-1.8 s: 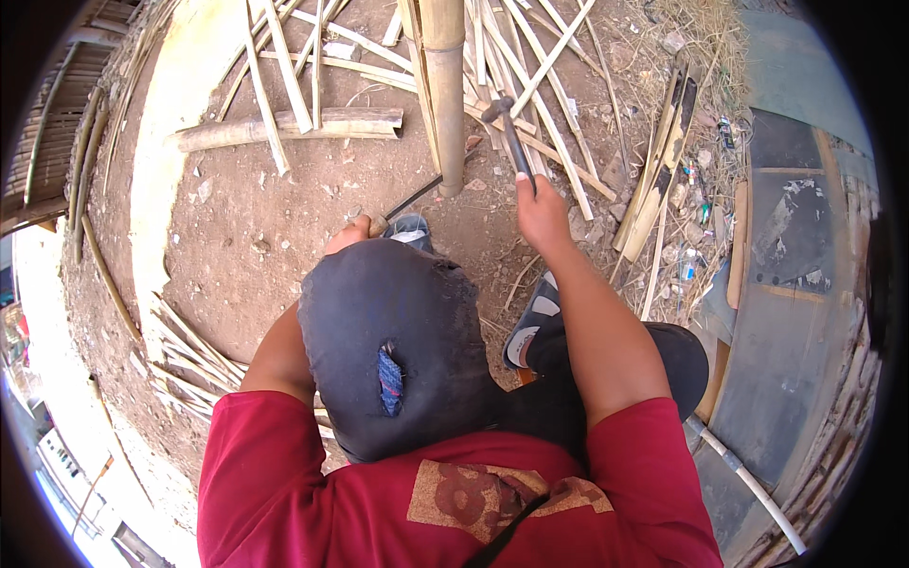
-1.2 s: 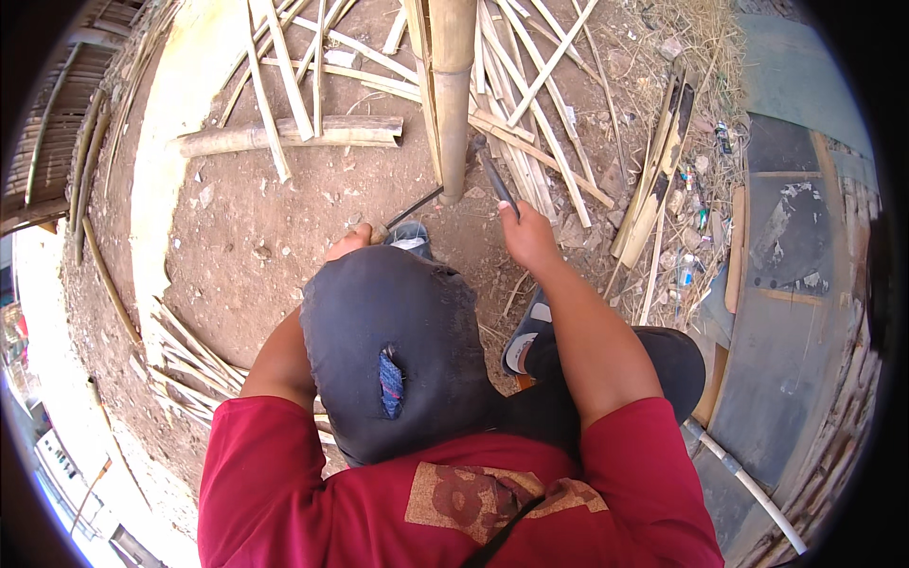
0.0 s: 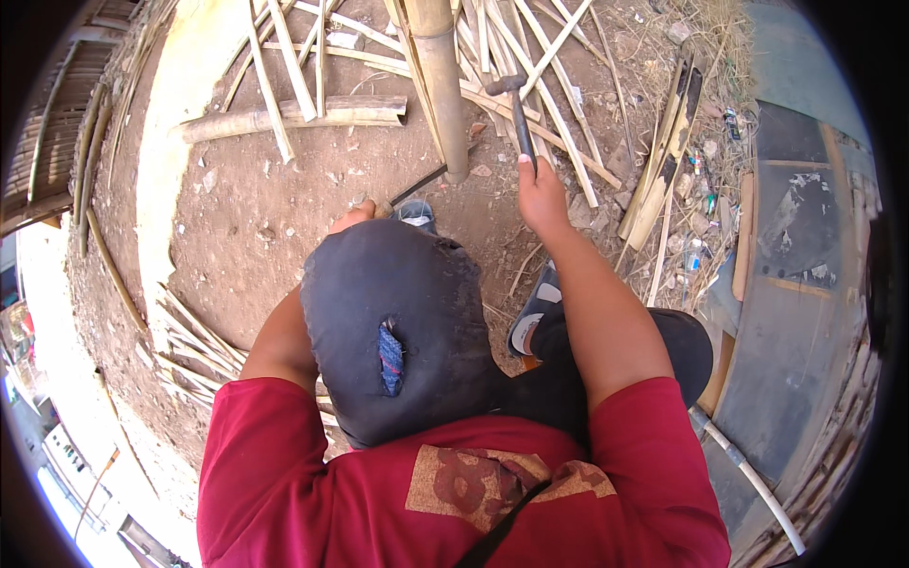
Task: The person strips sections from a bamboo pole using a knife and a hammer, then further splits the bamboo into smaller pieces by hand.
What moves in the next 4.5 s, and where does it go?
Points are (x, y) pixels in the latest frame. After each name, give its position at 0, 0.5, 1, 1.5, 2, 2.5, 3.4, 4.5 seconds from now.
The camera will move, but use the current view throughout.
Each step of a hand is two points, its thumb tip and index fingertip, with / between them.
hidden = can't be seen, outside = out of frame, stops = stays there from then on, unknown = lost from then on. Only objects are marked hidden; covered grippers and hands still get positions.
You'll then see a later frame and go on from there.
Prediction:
machete with wooden handle: (411, 190) (415, 190) (414, 199) (420, 157) (291, 113) outside outside outside
hammer: (520, 122) (512, 137) (529, 131) (666, 133) hidden hidden hidden hidden
split bamboo half: (418, 78) (425, 65) (381, 66) (396, 90) (396, 90) (396, 90) (396, 90) outside
split bamboo half: (442, 78) (449, 67) (484, 79) (548, 55) stops
left hand: (389, 225)/(370, 218) (389, 223)/(372, 212) (385, 228)/(372, 218) (362, 203)/(358, 187) (297, 204)/(285, 205) (314, 129)/(297, 131) outside outside
right hand: (519, 161)/(524, 177) (523, 161)/(531, 177) (533, 162)/(534, 182) (668, 152)/(658, 175) (665, 356)/(654, 365) (592, 381)/(594, 386) (648, 202)/(649, 202) (533, 128)/(553, 113)

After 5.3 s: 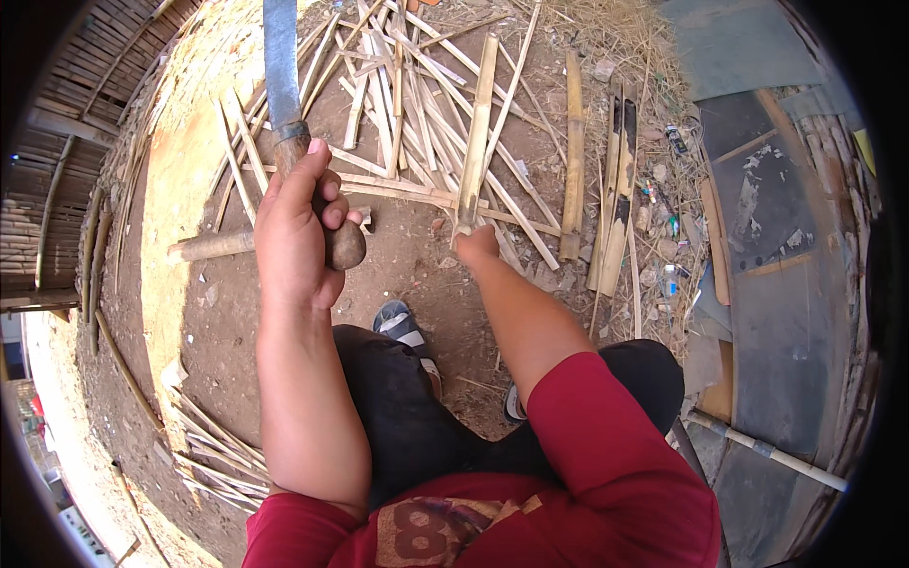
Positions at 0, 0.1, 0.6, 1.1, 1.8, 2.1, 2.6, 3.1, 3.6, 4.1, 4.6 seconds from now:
machete with wooden handle: (284, 92) (286, 95) (296, 79) (276, 53) outside outside outside outside hidden hidden hidden
hammer: hidden hidden hidden hidden hidden hidden hidden hidden hidden (593, 421) (617, 417)
split bamboo half: (477, 136) (472, 140) (499, 117) (606, 19) (510, 98) (485, 119) (483, 124) (476, 127) (478, 132) (382, 112) (462, 125)
left hand: (317, 143)/(325, 160) (317, 146)/(331, 157) (330, 150)/(329, 172) (324, 162)/(319, 179) (264, 317)/(259, 291) (301, 381)/(275, 327) (251, 399)/(193, 313) (233, 418)/(176, 332) (169, 408)/(116, 320) (66, 241)/(60, 202) (101, 398)/(59, 325)
right hand: (456, 234)/(479, 235) (460, 238)/(483, 242) (516, 200)/(524, 196) unknown

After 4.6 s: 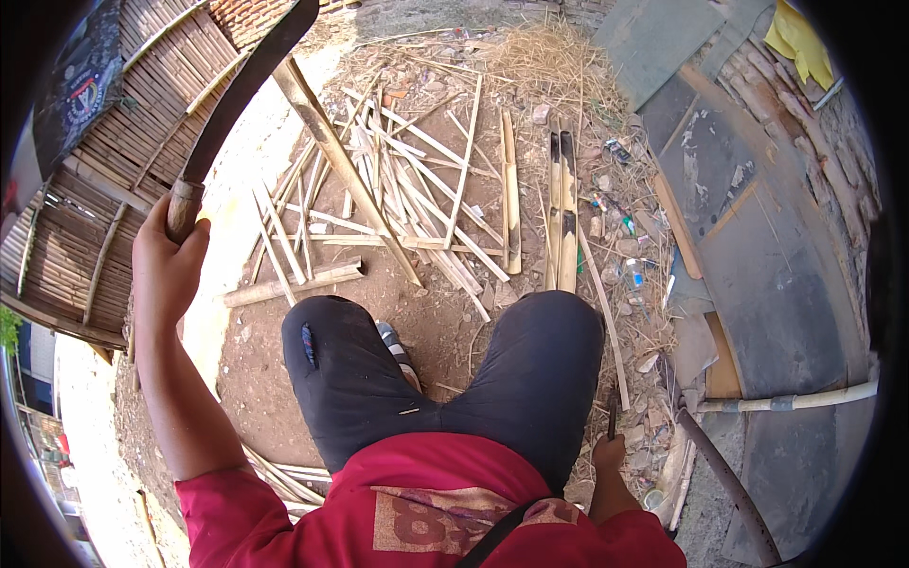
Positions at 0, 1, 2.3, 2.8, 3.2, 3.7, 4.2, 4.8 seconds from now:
machete with wooden handle: (227, 111) (220, 122) (224, 127) (224, 130) (226, 132) (233, 140) (235, 140) (248, 163)
hammer: (612, 419) outside outside outside outside (347, 3) outside outside
split bamboo half: (345, 168) (289, 180) (288, 187) (288, 188) (289, 190) (293, 192) (293, 191) (299, 186)
left hand: (196, 223)/(187, 209) (168, 238)/(163, 203) (170, 242)/(168, 214) (172, 241)/(169, 218) (177, 245)/(173, 226) (181, 249)/(177, 229) (183, 255)/(179, 232) (193, 264)/(188, 247)
right hand: (602, 435)/(611, 437) (390, 5)/(417, 13) outside outside outside (398, 19)/(451, 34) outside (416, 29)/(461, 51)

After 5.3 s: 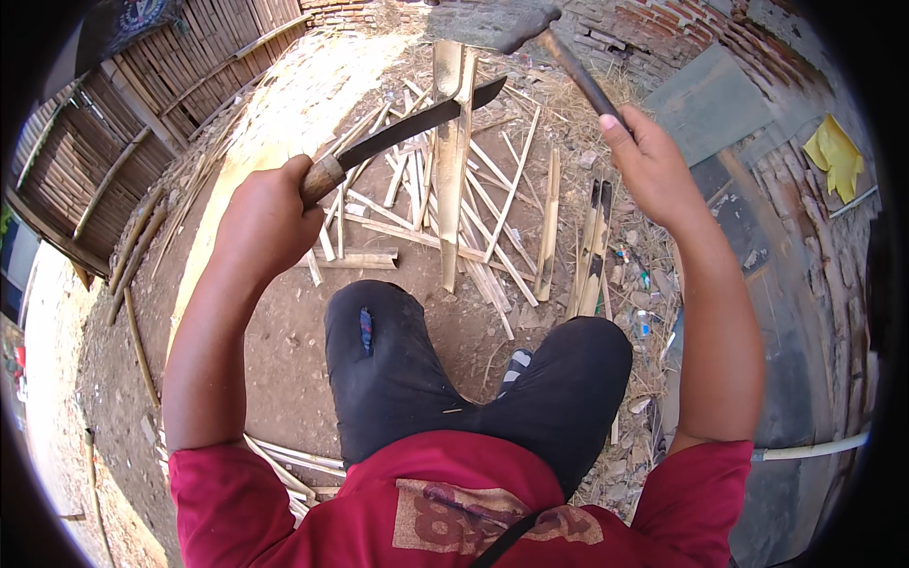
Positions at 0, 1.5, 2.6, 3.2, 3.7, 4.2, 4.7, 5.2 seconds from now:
machete with wooden handle: (402, 132) (405, 188) (411, 215) (412, 225) (414, 230) (416, 234) (410, 240) (417, 237)
hammer: (574, 68) (544, 137) (528, 166) (533, 172) (519, 196) (506, 212) (528, 187) (505, 219)
split bamboo half: (452, 163) (447, 166) (440, 165) (435, 170) (438, 172) (439, 170) (434, 177) (445, 172)
left hand: (307, 208)/(304, 190) (324, 241)/(321, 230) (336, 259)/(337, 249) (338, 264)/(339, 255) (341, 268)/(342, 258) (343, 267)/(344, 258) (343, 276)/(341, 266) (366, 268)/(355, 251)
right hand: (607, 120)/(617, 144) (566, 185)/(572, 199) (538, 213)/(542, 224) (530, 222)/(539, 227) (524, 235)/(530, 239) (522, 240)/(532, 248) (523, 231)/(528, 238) (515, 247)/(522, 258)

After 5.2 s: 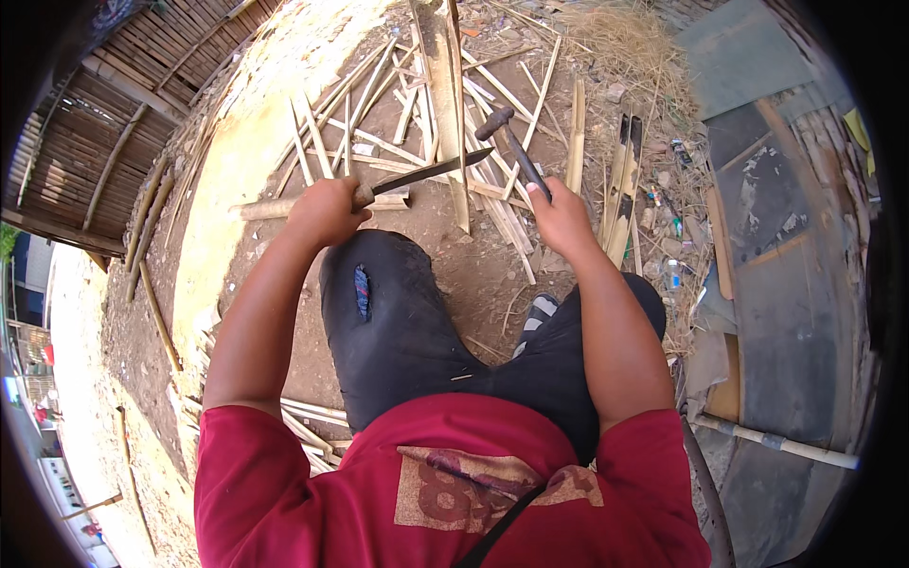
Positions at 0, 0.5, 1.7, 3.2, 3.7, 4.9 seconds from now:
machete with wooden handle: (419, 176) (415, 154) (418, 157) (414, 169) (420, 179) (420, 175)
hammer: (520, 153) (542, 131) (524, 109) (524, 119) (495, 165) (495, 146)
left hand: (364, 215)/(351, 198) (359, 186)/(346, 176) (357, 188)/(353, 185) (349, 201)/(351, 194) (365, 199)/(359, 198) (363, 202)/(365, 197)
right hand: (532, 186)/(541, 197) (549, 167)/(552, 181) (531, 152)/(543, 163) (521, 166)/(532, 174) (512, 187)/(526, 194) (501, 172)/(513, 177)

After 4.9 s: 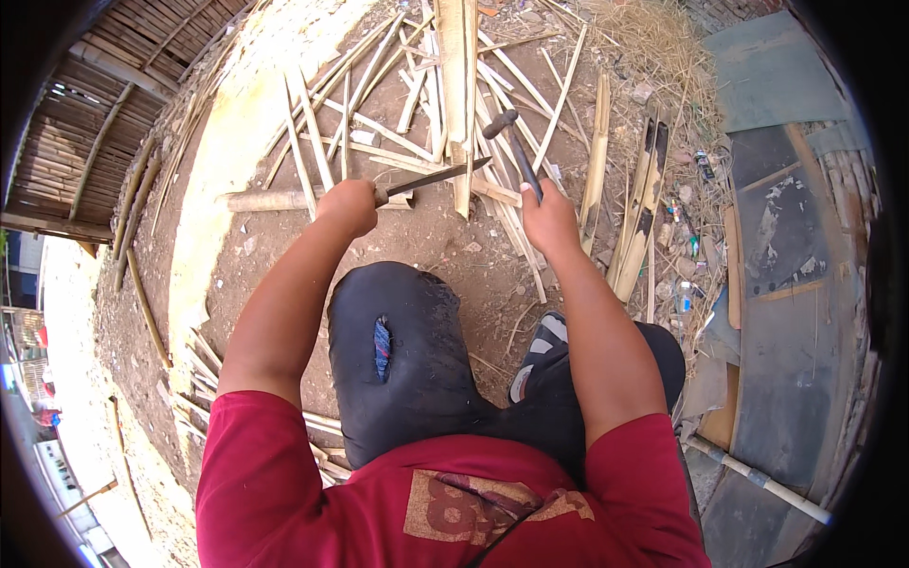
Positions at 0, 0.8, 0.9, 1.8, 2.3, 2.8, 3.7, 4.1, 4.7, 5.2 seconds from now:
machete with wooden handle: (429, 179) (429, 181) (427, 180) (429, 185) (433, 189) (434, 193) (431, 196) (433, 195) (431, 201) (428, 200)
hammer: (520, 153) (511, 181) (531, 147) (527, 138) (501, 183) (504, 179) (506, 167) (510, 162) (495, 194) (503, 190)
split bamboo half: (457, 97) (460, 104) (451, 102) (450, 99) (454, 94) (461, 96) (443, 106) (449, 106) (439, 102) (435, 110)
left hand: (362, 209)/(364, 202) (374, 212)/(371, 206) (372, 212)/(370, 206) (372, 217)/(371, 212) (374, 215)/(374, 210) (377, 216)/(377, 213) stops
right hand: (525, 186)/(536, 190) (525, 205)/(537, 210) (538, 179)/(547, 187) (527, 179)/(534, 189) (516, 197)/(526, 203) (512, 200)/(523, 209) (509, 194)/(518, 204) (510, 195)/(521, 199) (503, 211)/(514, 215) (506, 215)/(515, 221)

